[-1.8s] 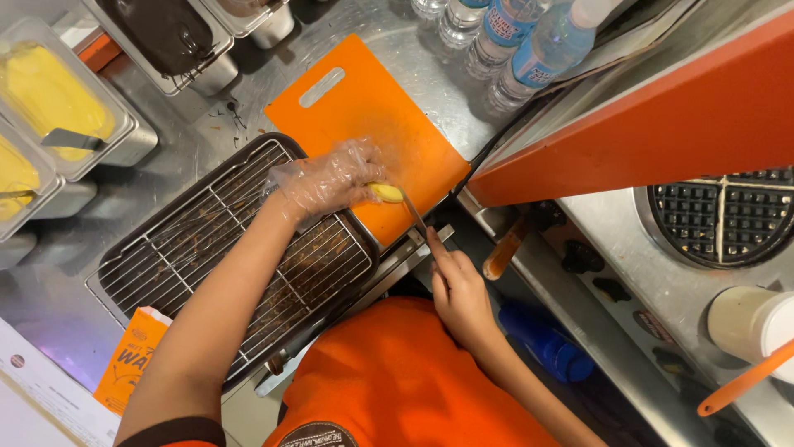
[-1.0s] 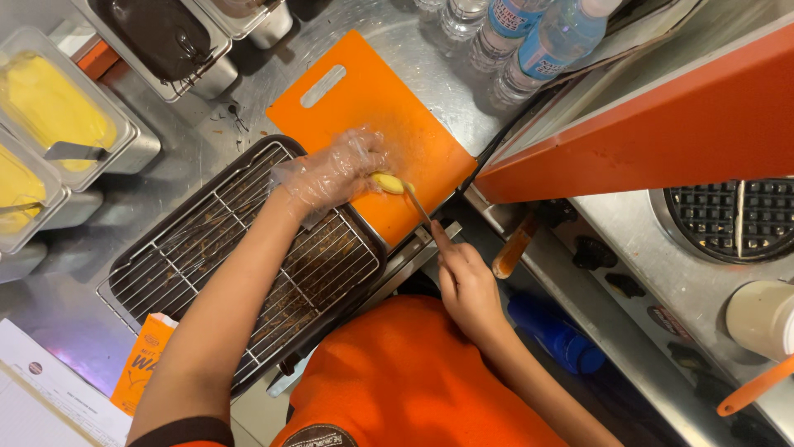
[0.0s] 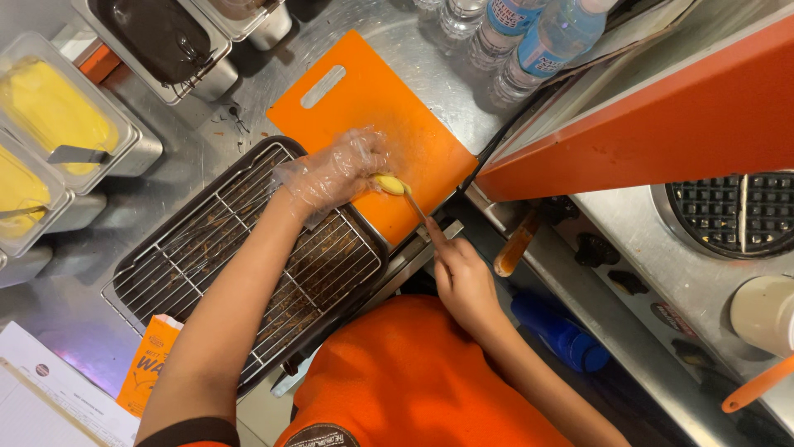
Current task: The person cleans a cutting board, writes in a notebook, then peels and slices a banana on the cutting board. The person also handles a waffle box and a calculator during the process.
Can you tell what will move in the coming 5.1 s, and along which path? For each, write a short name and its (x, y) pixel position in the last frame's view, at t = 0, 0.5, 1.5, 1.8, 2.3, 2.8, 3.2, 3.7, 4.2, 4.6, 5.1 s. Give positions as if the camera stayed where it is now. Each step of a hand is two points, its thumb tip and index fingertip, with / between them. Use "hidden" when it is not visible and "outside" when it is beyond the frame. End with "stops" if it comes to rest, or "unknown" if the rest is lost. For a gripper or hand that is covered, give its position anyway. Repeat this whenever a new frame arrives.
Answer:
small knife with black handle: (424, 219) (422, 218) (419, 209) (420, 214) (423, 207) (423, 215) (426, 204) (419, 204) (418, 201) (417, 204) (416, 208)
right hand: (437, 259)/(428, 221) (437, 260)/(429, 223) (437, 250)/(427, 212) (429, 243)/(420, 206) (441, 244)/(430, 208) (428, 240)/(420, 204) (437, 239)/(431, 203) (436, 241)/(425, 205) (430, 237)/(420, 200) (434, 240)/(423, 206) (424, 235)/(415, 200)

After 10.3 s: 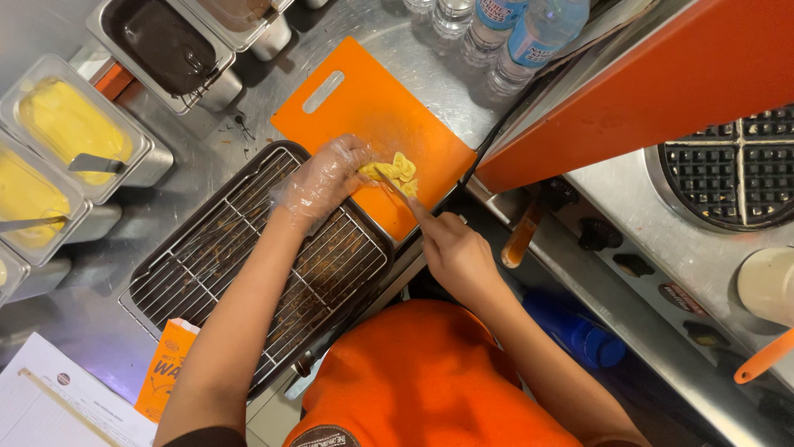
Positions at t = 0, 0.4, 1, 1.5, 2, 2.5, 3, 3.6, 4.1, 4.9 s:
left hand: (368, 180)/(377, 161) (368, 181)/(374, 162) (362, 186)/(373, 164) (363, 186)/(359, 170) (363, 187)/(367, 168) (364, 187)/(368, 168) (364, 188)/(366, 169) (362, 187)/(369, 166) (360, 185)/(361, 162) (360, 186)/(360, 164)

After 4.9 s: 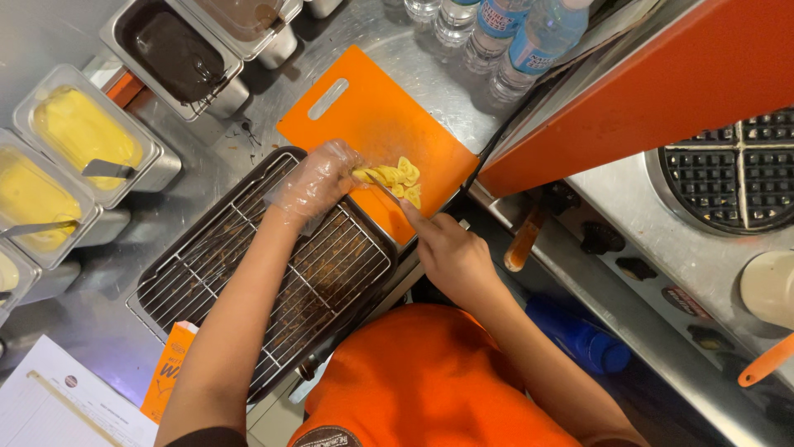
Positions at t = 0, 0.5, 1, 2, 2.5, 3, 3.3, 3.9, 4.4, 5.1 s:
small knife with black handle: (399, 200) (385, 192) (388, 196) (389, 194) (388, 195) (401, 214) (413, 218) (426, 217) (424, 214) (427, 230)
left hand: (362, 186)/(362, 164) (363, 183)/(359, 165) (362, 188)/(363, 166) (361, 185)/(364, 164) (360, 185)/(363, 164) (362, 186)/(365, 163) (367, 183)/(364, 164) (403, 178)/(401, 157) (377, 151)/(383, 143) (381, 133)/(374, 128)
right hand: (422, 243)/(406, 204) (404, 224)/(387, 190) (409, 233)/(394, 195) (409, 232)/(393, 194) (406, 229)/(389, 193) (423, 250)/(408, 214) (435, 254)/(420, 220) (439, 254)/(430, 218) (446, 263)/(431, 222) (449, 272)/(436, 234)

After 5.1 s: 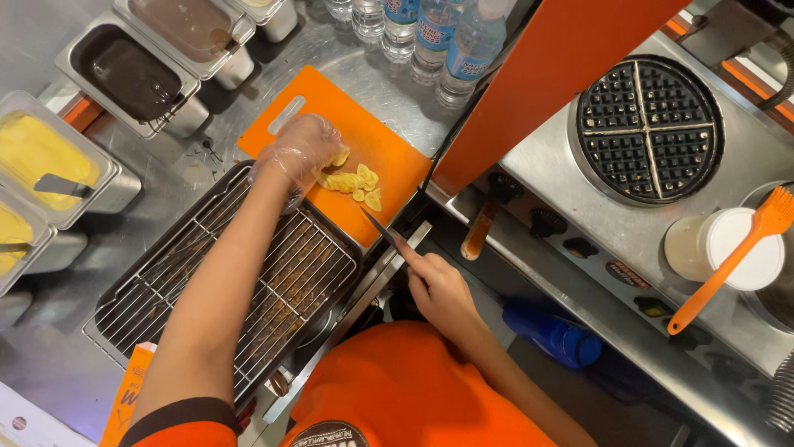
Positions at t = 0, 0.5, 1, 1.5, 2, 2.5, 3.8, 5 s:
small knife with black handle: (388, 236) (385, 236) (382, 238) (343, 213) (329, 200) (366, 197) stops
left hand: (341, 152)/(335, 148) (338, 149)/(335, 145) (334, 155)/(328, 150) (299, 144)/(297, 140) (267, 200)/(272, 191) (362, 294)/(356, 282) (532, 326)/(514, 322) (640, 436)/(628, 414)
right hand: (413, 275)/(397, 239) (409, 274)/(393, 238) (406, 274)/(390, 239) (371, 249)/(348, 218) (349, 230)/(334, 207) (424, 302)/(419, 276) outside outside

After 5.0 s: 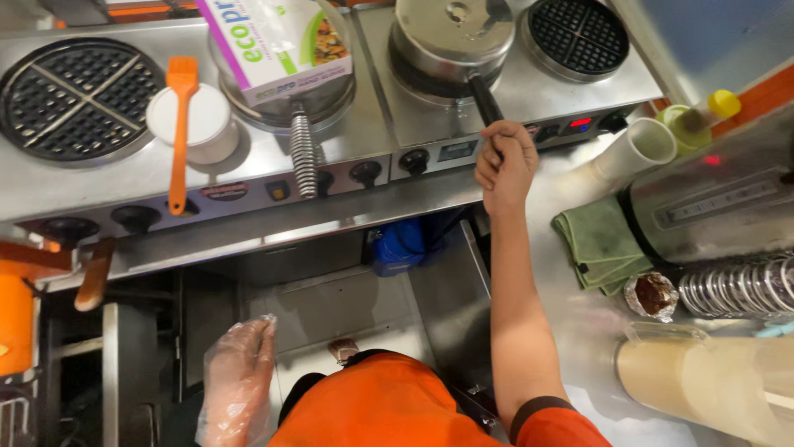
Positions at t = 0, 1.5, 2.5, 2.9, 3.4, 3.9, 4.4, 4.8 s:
round steel waffle maker lid with black handle: (455, 27) (449, 67) (467, 14) (472, 22) (472, 22) (472, 22) (472, 22) hidden
black waffle maker control knob: (414, 161) (414, 161) (414, 161) (433, 155) (438, 148) (425, 140) (423, 184) (423, 184)
left hand: (271, 330)/(267, 322) outside (364, 264)/(358, 262) (371, 259)/(366, 259) (363, 263)/(359, 261) (342, 285)/(337, 285) (296, 418)/(285, 397) outside
right hand: (499, 136)/(492, 134) (486, 136)/(502, 109) (506, 118)/(530, 82) (437, 161)/(448, 172) (438, 153)/(448, 168) (425, 148)/(431, 163) (362, 300)/(366, 296) (326, 440)/(324, 434)

